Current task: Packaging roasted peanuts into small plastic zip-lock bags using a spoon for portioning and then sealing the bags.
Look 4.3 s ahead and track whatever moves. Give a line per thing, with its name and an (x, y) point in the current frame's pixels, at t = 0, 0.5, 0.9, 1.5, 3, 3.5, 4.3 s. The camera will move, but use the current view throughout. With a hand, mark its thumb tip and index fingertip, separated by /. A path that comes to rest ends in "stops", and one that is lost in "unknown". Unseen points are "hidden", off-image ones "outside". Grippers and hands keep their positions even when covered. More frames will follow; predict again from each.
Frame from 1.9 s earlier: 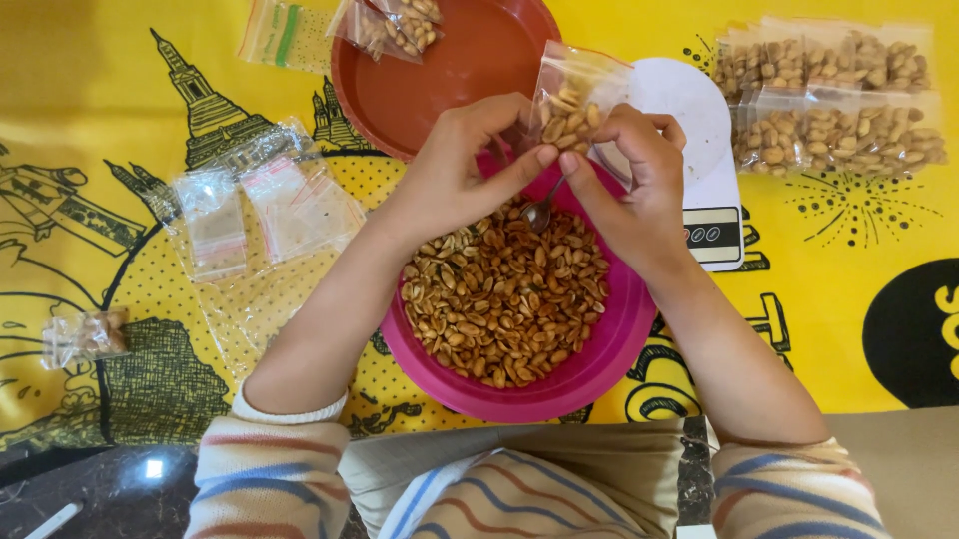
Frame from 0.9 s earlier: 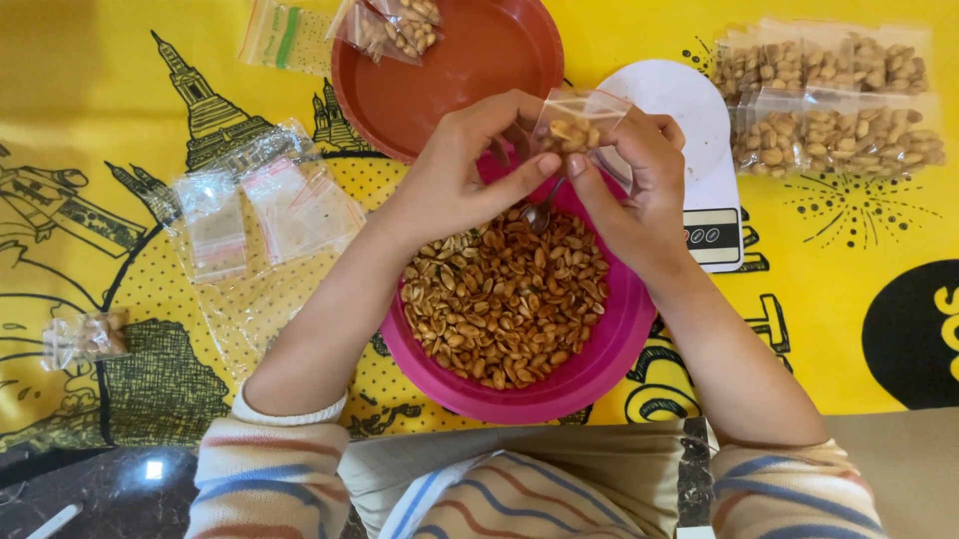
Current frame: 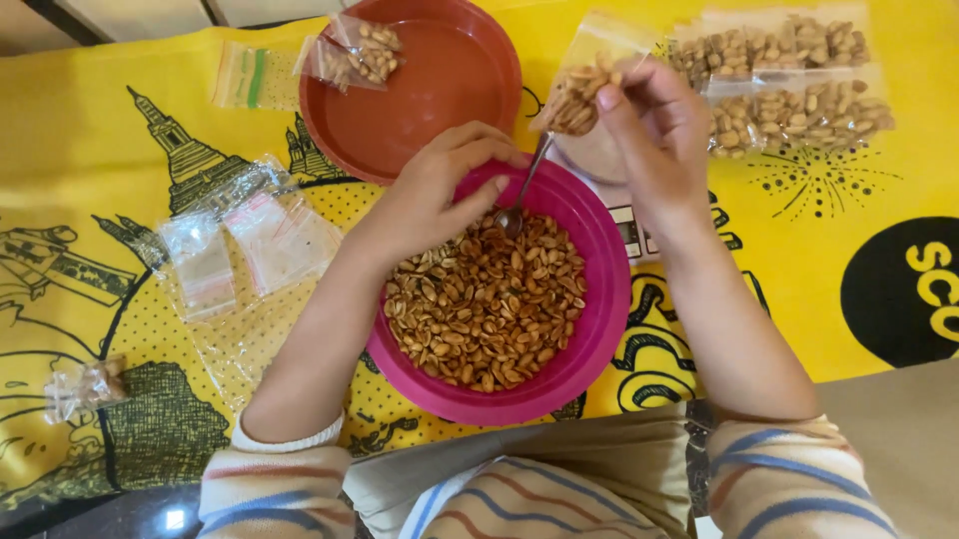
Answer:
small zip-lock bag filled with peanuts: (587, 84) (653, 120) (639, 128) (627, 131) (621, 131) (632, 119) (535, 210)
left hand: (504, 181)/(526, 165) (514, 166)/(531, 155) (526, 168)/(539, 156) (516, 170)/(529, 160) (512, 172)/(526, 162) (508, 177)/(526, 161) (537, 216)/(535, 210)
right hand: (602, 93)/(600, 102) (672, 119)/(674, 126) (652, 125)/(659, 111) (700, 105)/(703, 87) (634, 153)/(641, 107) (642, 138)/(650, 105) (557, 227)/(563, 199)

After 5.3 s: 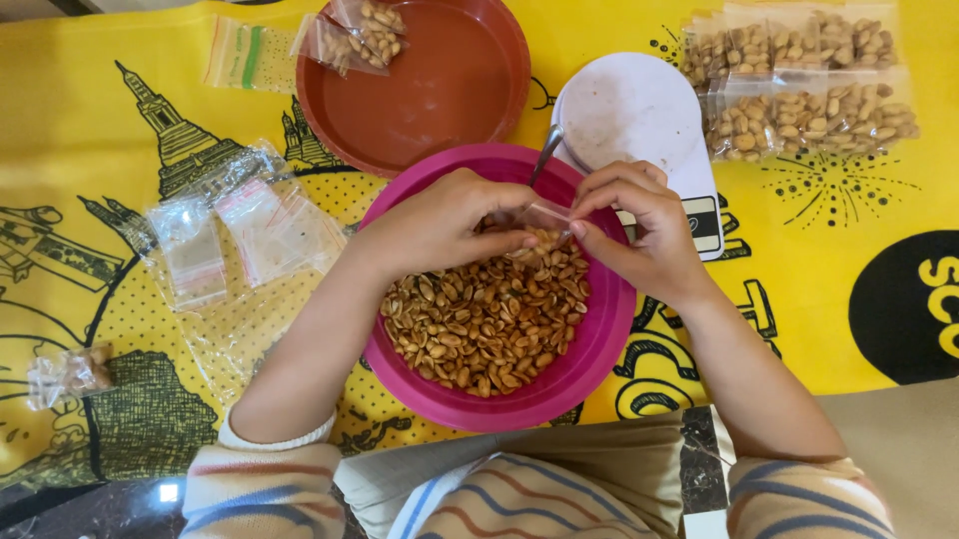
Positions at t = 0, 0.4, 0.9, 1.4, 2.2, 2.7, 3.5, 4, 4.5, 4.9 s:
small zip-lock bag filled with peanuts: (539, 225) (542, 233) (545, 238) (547, 236) (549, 244) (549, 246) stops
left hand: (550, 245)/(560, 231) (547, 262)/(559, 237) (551, 264)/(561, 248) (542, 260)/(554, 254) (542, 264)/(558, 253) (543, 266)/(555, 260) (542, 263)/(553, 261) (543, 264)/(551, 262) stops

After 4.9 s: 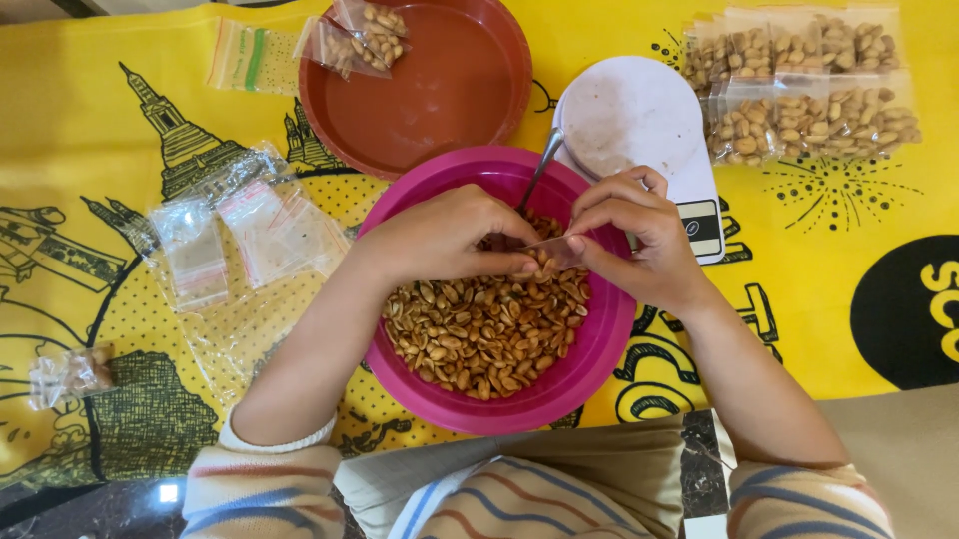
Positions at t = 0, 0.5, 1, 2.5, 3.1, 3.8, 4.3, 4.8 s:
left hand: (545, 275)/(553, 268) (543, 270)/(553, 268) (552, 262)/(554, 259) (556, 263)/(542, 285) (557, 263)/(542, 285) (555, 257)/(537, 286) stops
right hand: (564, 238)/(568, 236) (564, 237)/(569, 235) (553, 252)/(565, 248) (557, 254)/(573, 272) (559, 251)/(578, 277) (560, 249)/(580, 273) (565, 248)/(570, 271) (568, 242)/(571, 268)

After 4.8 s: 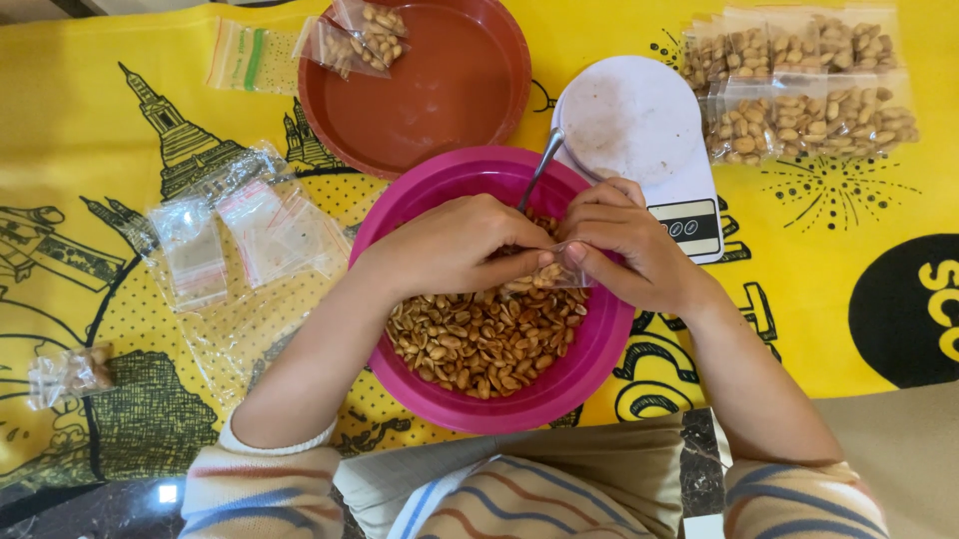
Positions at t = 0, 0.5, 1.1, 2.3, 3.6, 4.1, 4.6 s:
small zip-lock bag filled with peanuts: (550, 269) (550, 270) (550, 256) (586, 232) (574, 241) (569, 240) (573, 229)
left hand: (551, 256)/(538, 283) (551, 257)/(535, 282) (557, 274)/(553, 258) (557, 256)/(558, 242) (554, 251)/(537, 256) (552, 243)/(541, 250) (550, 237)/(539, 244)
right hand: (567, 241)/(570, 267) (566, 241)/(572, 269) (581, 230)/(575, 264) (565, 258)/(567, 241) (566, 257)/(568, 254) (581, 229)/(575, 253) (573, 231)/(568, 247)

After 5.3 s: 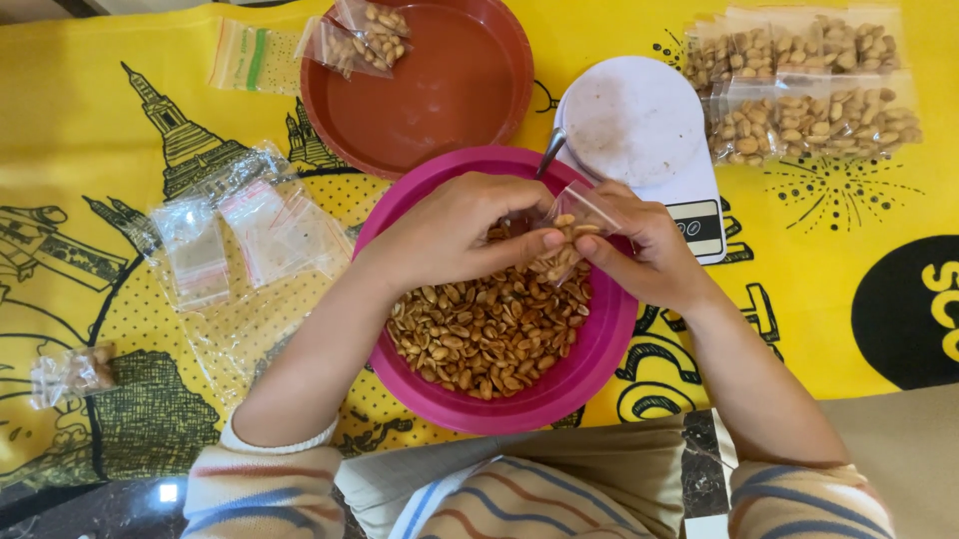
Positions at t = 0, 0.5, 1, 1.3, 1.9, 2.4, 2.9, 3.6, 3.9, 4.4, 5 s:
small zip-lock bag filled with peanuts: (569, 234) (573, 226) (571, 211) (625, 154) (771, 101) (777, 114) stops
left hand: (563, 237)/(556, 235) (560, 237)/(558, 228) (557, 222)/(556, 205) (556, 200)/(567, 157) (544, 201)/(563, 166) (546, 204)/(565, 165) (545, 203)/(568, 169) (545, 202)/(567, 169) (520, 169)/(537, 134) (342, 50)/(351, 37) (331, 60)/(347, 58)
right hand: (573, 238)/(572, 253) (561, 254)/(552, 247) (566, 241)/(568, 234) (633, 181)/(633, 182) (797, 117)/(790, 127) (790, 126)/(800, 92) (757, 122)/(768, 74) (751, 124)/(766, 75) (749, 117)/(755, 81) (730, 125)/(741, 86) (728, 125)/(739, 87)

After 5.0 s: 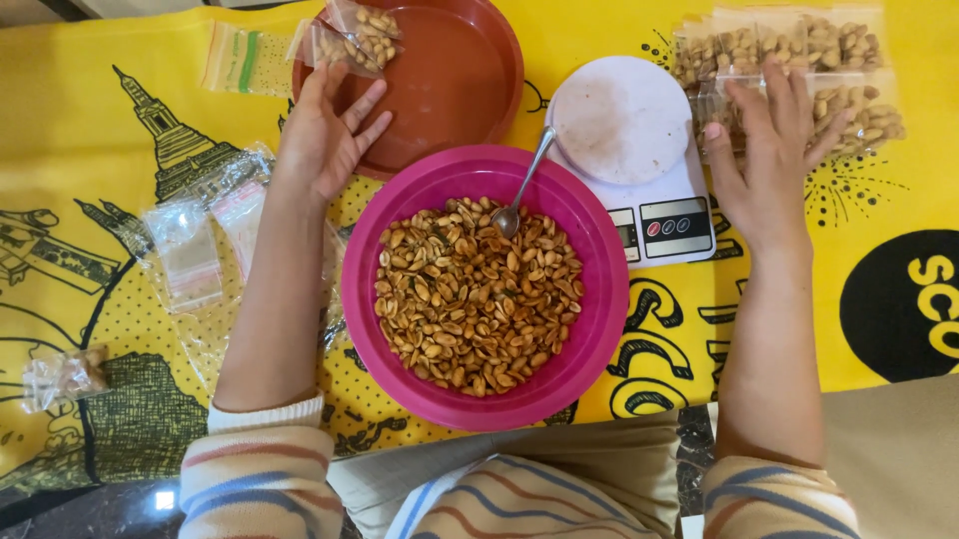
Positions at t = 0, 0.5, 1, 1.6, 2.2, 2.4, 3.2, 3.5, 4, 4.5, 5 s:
small zip-lock bag with a few peanuts: (357, 34) (389, 33) (558, 190) (581, 154) (586, 196) (593, 183) (646, 128) (629, 129) stops
left hand: (321, 62)/(338, 60) (351, 51)/(382, 35) (507, 204)/(564, 191) (517, 194)/(552, 173) (533, 235)/(577, 217) (529, 225)/(576, 190) (509, 187)/(522, 151) stops
right hand: (715, 124)/(724, 87) (711, 119)/(712, 88) (645, 203)/(610, 188) (642, 158)/(635, 165) (588, 202)/(594, 169) (602, 194)/(604, 189) (659, 138)/(659, 145) (669, 131)/(668, 121) (676, 128)/(675, 126) (673, 132)/(667, 132) (666, 136)/(660, 134)

